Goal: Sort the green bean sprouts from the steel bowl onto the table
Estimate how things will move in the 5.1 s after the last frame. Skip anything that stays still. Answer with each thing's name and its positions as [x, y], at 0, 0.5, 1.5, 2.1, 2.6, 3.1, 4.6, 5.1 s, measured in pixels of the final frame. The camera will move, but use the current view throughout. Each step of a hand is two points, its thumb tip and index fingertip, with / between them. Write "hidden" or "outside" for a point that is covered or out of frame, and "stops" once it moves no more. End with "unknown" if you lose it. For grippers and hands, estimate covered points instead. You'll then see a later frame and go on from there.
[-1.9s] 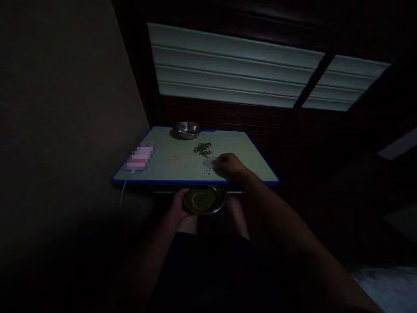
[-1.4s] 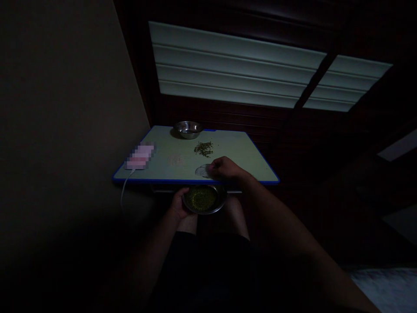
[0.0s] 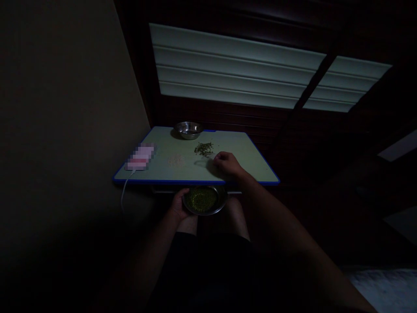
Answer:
clear plastic protractor: [210, 160] [215, 152] [215, 153] [213, 156] stops
right hand: [215, 162]/[215, 163] [221, 156]/[218, 154] [220, 155]/[218, 156] stops

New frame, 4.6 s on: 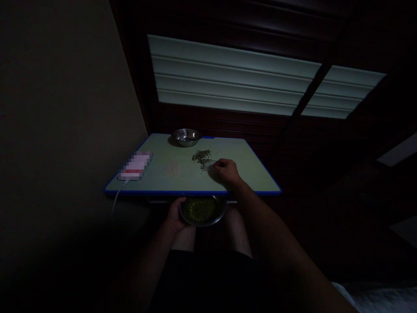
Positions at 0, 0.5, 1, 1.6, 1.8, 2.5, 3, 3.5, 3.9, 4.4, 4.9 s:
clear plastic protractor: [209, 165] [210, 163] [210, 164] [210, 164] [209, 165] [207, 164] [204, 166] [199, 167] [193, 169] [197, 179] [204, 175]
right hand: [215, 167]/[213, 168] [216, 165]/[214, 166] [216, 165]/[214, 166] [215, 165]/[213, 166] [214, 166]/[213, 167] [212, 167]/[210, 166] [210, 168]/[208, 166] [205, 170]/[202, 169] [201, 169]/[198, 170] [206, 177]/[203, 177] [212, 176]/[211, 175]

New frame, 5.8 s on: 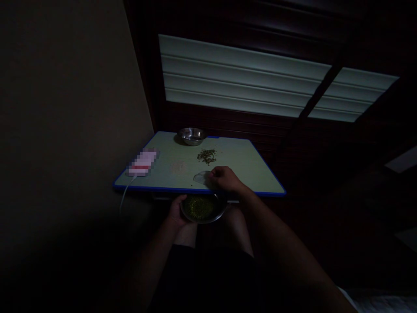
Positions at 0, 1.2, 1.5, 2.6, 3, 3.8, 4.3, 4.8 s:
clear plastic protractor: [203, 177] [224, 156] [223, 156] [219, 163] [213, 166] [212, 165] [211, 165] [203, 172]
right hand: [211, 181]/[209, 179] [230, 158]/[228, 156] [228, 160]/[226, 157] [225, 164]/[223, 165] [219, 167]/[217, 167] [218, 168]/[216, 169] [215, 167]/[214, 168] [209, 172]/[212, 173]

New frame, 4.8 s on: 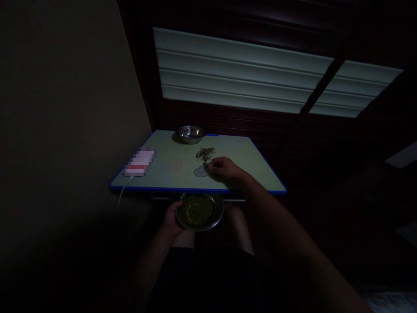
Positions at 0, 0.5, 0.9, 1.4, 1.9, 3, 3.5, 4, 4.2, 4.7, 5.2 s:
clear plastic protractor: [202, 171] [201, 180] [201, 183] [219, 161] [219, 161] [217, 166] stops
right hand: [208, 170]/[212, 171] [212, 180]/[211, 181] [211, 183]/[212, 185] [226, 164]/[226, 165] [225, 165]/[222, 164] [223, 168]/[221, 168] stops

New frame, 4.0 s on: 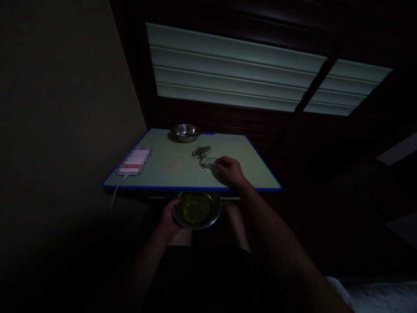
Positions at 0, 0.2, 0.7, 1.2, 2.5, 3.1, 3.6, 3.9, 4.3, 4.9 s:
clear plastic protractor: [210, 163] [210, 164] [210, 163] [211, 163] [210, 167] [206, 167] [200, 172] [198, 176] [196, 180] [212, 160]
right hand: [217, 165]/[215, 165] [216, 166]/[215, 166] [216, 166]/[215, 166] [218, 166]/[216, 166] [218, 168]/[216, 169] [214, 168]/[213, 171] [209, 174]/[210, 176] [208, 178]/[208, 180] [207, 181]/[208, 183] [218, 164]/[218, 165]

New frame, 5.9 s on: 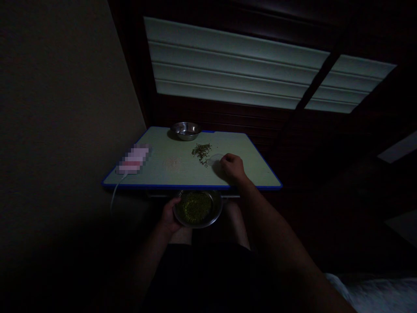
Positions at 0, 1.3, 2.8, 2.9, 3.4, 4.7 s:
clear plastic protractor: [216, 160] [215, 163] [208, 167] [209, 166] [216, 163] [215, 162]
right hand: [222, 161]/[221, 164] [221, 164]/[220, 166] [217, 169]/[217, 172] [217, 168]/[217, 172] [221, 164]/[221, 168] [221, 163]/[220, 167]

